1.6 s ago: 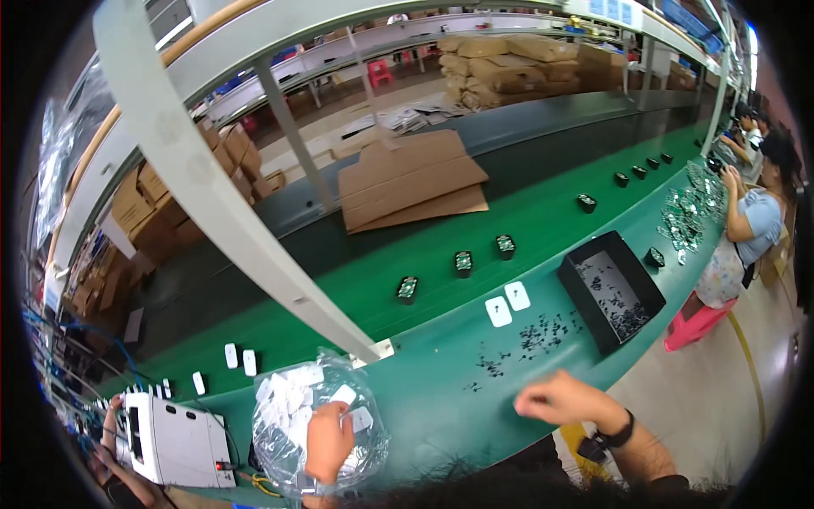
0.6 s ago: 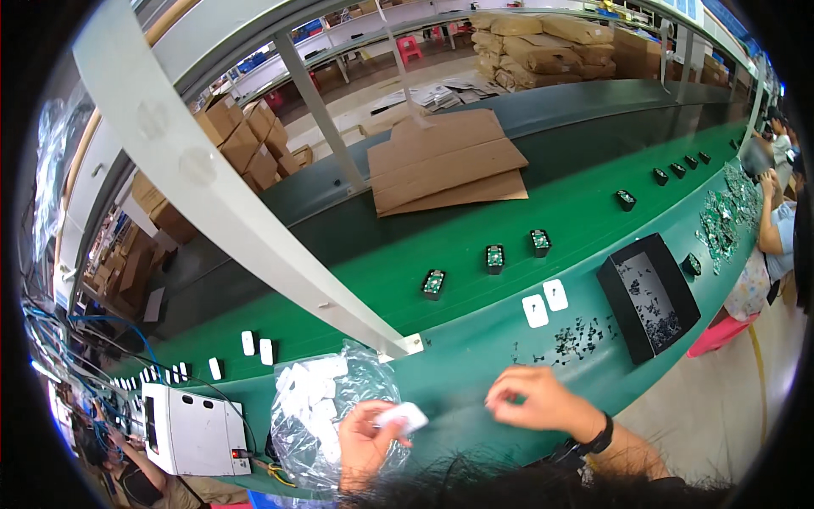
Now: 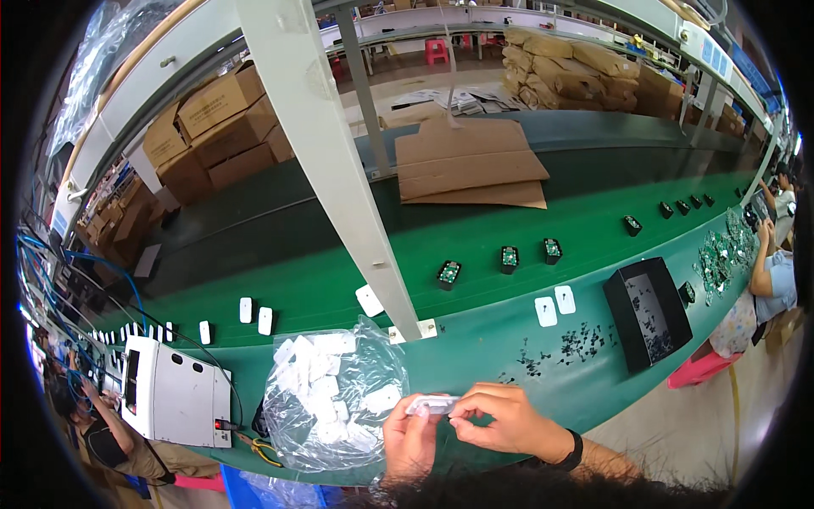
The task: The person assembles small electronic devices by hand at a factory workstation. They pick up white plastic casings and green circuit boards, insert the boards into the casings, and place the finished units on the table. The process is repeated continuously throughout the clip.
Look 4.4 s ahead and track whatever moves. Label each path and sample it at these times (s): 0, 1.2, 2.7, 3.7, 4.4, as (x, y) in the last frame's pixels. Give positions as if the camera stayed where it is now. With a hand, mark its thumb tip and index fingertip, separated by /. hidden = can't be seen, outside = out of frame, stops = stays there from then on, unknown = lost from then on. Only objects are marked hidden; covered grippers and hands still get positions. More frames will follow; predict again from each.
white plastic cover: (432, 405) (461, 405) (392, 412) (446, 410) (440, 413)
black casing with circuit board: (449, 274) (449, 274) (439, 285) (483, 412) (461, 414)
left hand: (420, 408)/(429, 399) (454, 421)/(456, 406) (400, 415)/(407, 408) (421, 419)/(442, 403) (442, 431)/(441, 410)
right hand: (456, 423)/(459, 415) (471, 414)/(480, 410) (432, 295)/(424, 274) (480, 423)/(480, 393) (460, 425)/(463, 395)

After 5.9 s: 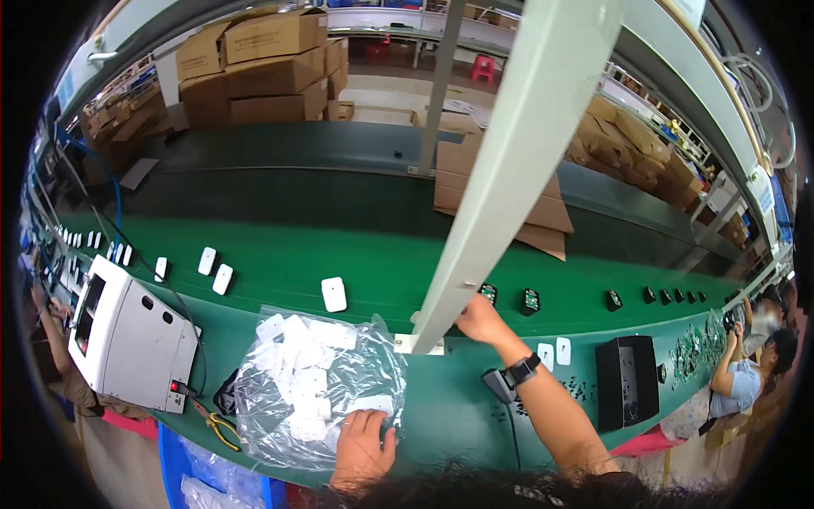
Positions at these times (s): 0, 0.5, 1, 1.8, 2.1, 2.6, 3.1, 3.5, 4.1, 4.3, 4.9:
white plastic cover: (371, 406) (379, 407) (382, 408) (430, 431) (458, 432) (466, 438) (455, 430) (420, 429) (402, 424) (426, 424) (453, 442)
black casing with circuit board: (488, 295) (488, 295) (488, 295) (488, 295) (488, 295) (488, 295) (488, 295) (488, 295) (503, 328) (493, 435) (513, 472)
left hand: (391, 433)/(384, 416) (375, 425)/(375, 406) (381, 421)/(372, 394) (433, 447)/(420, 414) (457, 448)/(443, 416) (461, 455)/(452, 425) (450, 445)/(434, 420) (414, 433)/(400, 413) (390, 426)/(396, 405) (404, 423)/(420, 409) (431, 445)/(441, 420)
right hand: (445, 319)/(443, 297) (446, 310)/(447, 308) (539, 393)/(542, 391) (521, 382)/(526, 379) (514, 410)/(519, 406) (474, 438)/(486, 433) (463, 429)/(473, 416) (455, 378)/(457, 364) (485, 341)/(488, 326) (483, 444)/(483, 420) (485, 478)/(467, 444)

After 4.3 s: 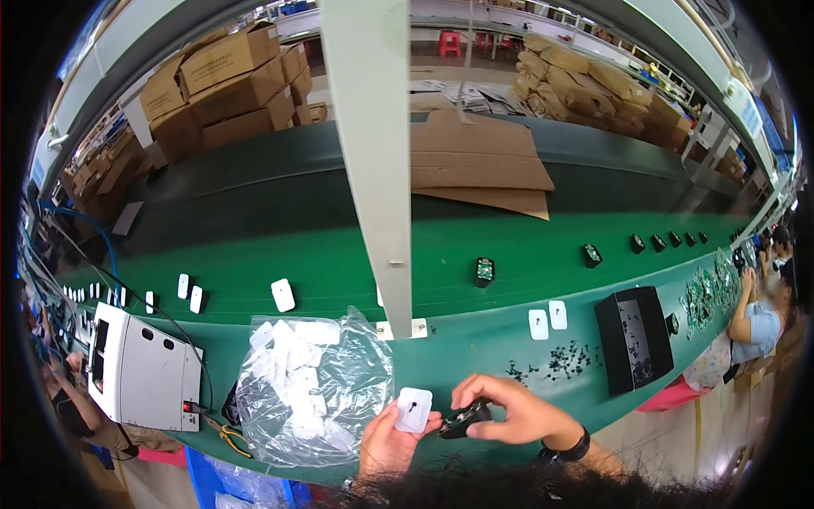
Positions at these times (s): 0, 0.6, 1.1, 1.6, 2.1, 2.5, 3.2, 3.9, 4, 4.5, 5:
white plastic cover: (412, 410) (435, 425) (432, 429) (433, 448) (432, 444) (436, 420) (451, 422) (453, 412) (449, 400) (487, 280) (473, 281)
black casing with circuit board: (464, 419) (488, 456) (475, 461) (484, 461) (482, 452) (475, 439) (468, 430) (467, 401) (463, 388) hidden hidden
left hand: (392, 411)/(410, 394) (418, 430)/(430, 404) (423, 438)/(426, 413) (424, 452)/(417, 433) (433, 447)/(422, 428) (425, 421)/(434, 403) (442, 441)/(443, 411) (461, 430)/(445, 406) (459, 420)/(435, 393) (343, 414)/(339, 403) (322, 408)/(308, 400)
right hand: (469, 426)/(466, 401) (476, 462)/(450, 427) (469, 464)/(445, 433) (475, 475)/(439, 459) (471, 470)/(447, 445) (473, 452)/(477, 424) (469, 441)/(474, 412) (466, 423)/(466, 392) (456, 402)/(455, 375) (496, 278)/(494, 268) (454, 366)/(450, 359)

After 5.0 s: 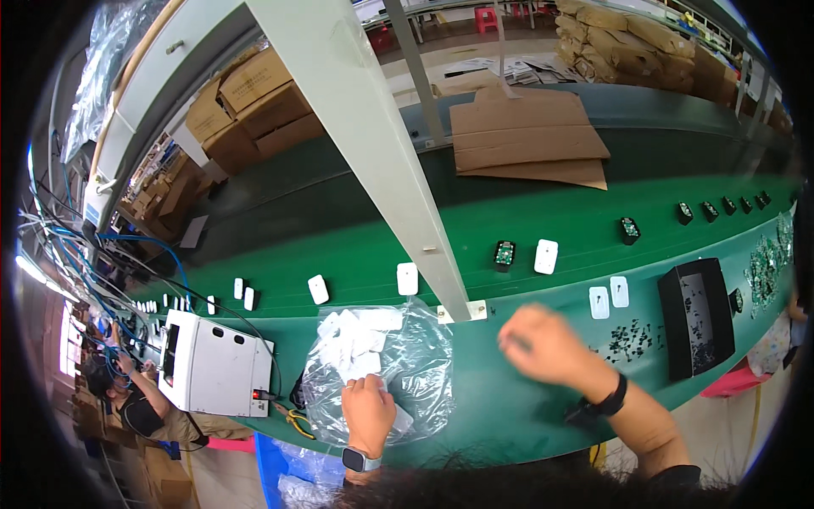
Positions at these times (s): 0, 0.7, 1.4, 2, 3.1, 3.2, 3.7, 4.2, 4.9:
white plastic cover: hidden hidden hidden hidden (478, 396) (476, 396) (486, 409) (472, 417) (482, 417)
clear plastic bag of white covers: (378, 373) (371, 367) (364, 363) (364, 359) (372, 356) stops
left hand: (385, 390)/(372, 383) (320, 329)/(317, 332) (318, 316)/(315, 322) (317, 310)/(315, 312) (476, 402)/(458, 388) (489, 404)/(470, 389) (484, 412)/(481, 396) (451, 418)/(476, 400) (467, 421)/(483, 408)
right hand: (512, 347)/(508, 340) (471, 445)/(464, 437) (489, 458)/(484, 453) (496, 439)/(493, 432) (572, 383)/(575, 381) (574, 385)/(576, 382) (555, 364)/(560, 363) (491, 420)/(492, 411) (488, 416)/(489, 394)

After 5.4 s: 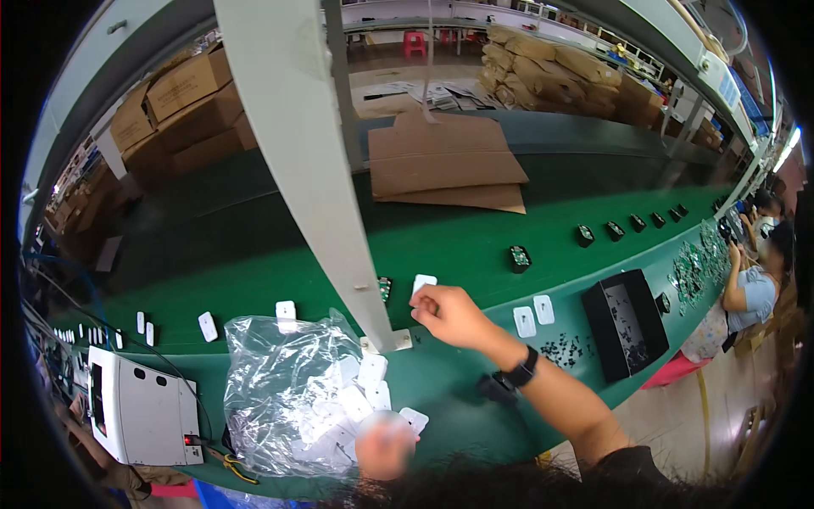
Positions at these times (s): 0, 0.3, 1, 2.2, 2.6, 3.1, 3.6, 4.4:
white plastic cover: (411, 422) (369, 432) (423, 421) (437, 432) (443, 394) (441, 285) (442, 300) (442, 300)
black casing with circuit board: (384, 290) (404, 320) (469, 409) (444, 432) (436, 407) hidden hidden hidden
clear plastic bag of white covers: (296, 394) (296, 394) (296, 394) (296, 394) (296, 394) (307, 398) (288, 422) (286, 412)
left hand: (406, 428)/(411, 423) (368, 434)/(375, 427) (403, 424)/(423, 410) (437, 449)/(433, 429) (446, 423)/(428, 401) (260, 414)/(242, 399) (238, 461)/(235, 444) (374, 374)/(368, 353)
right hand: (417, 322)/(411, 311) (391, 296)/(370, 286) (481, 402)/(463, 385) (459, 441)/(452, 416) (438, 389)/(437, 368) (437, 278)/(437, 265) outside unknown

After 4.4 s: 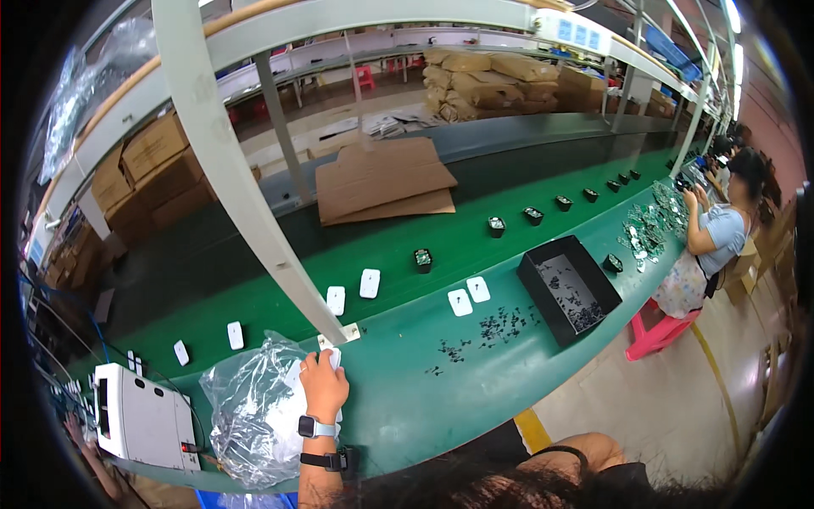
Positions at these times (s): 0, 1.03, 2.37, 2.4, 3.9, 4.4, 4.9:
white plastic cover: (332, 358) (332, 358) (327, 358) (327, 355) (389, 347) (397, 364) (399, 372)
left hand: (336, 371)/(328, 353) (360, 379)/(340, 355) (336, 366)/(323, 359) (336, 365)/(322, 358) (377, 351)/(379, 334) (380, 359)/(395, 350) (385, 361)/(405, 366)
right hand: outside outside (484, 411)/(496, 400) (483, 407)/(495, 396) (408, 349)/(407, 344) (411, 357)/(408, 351) (418, 371)/(412, 366)

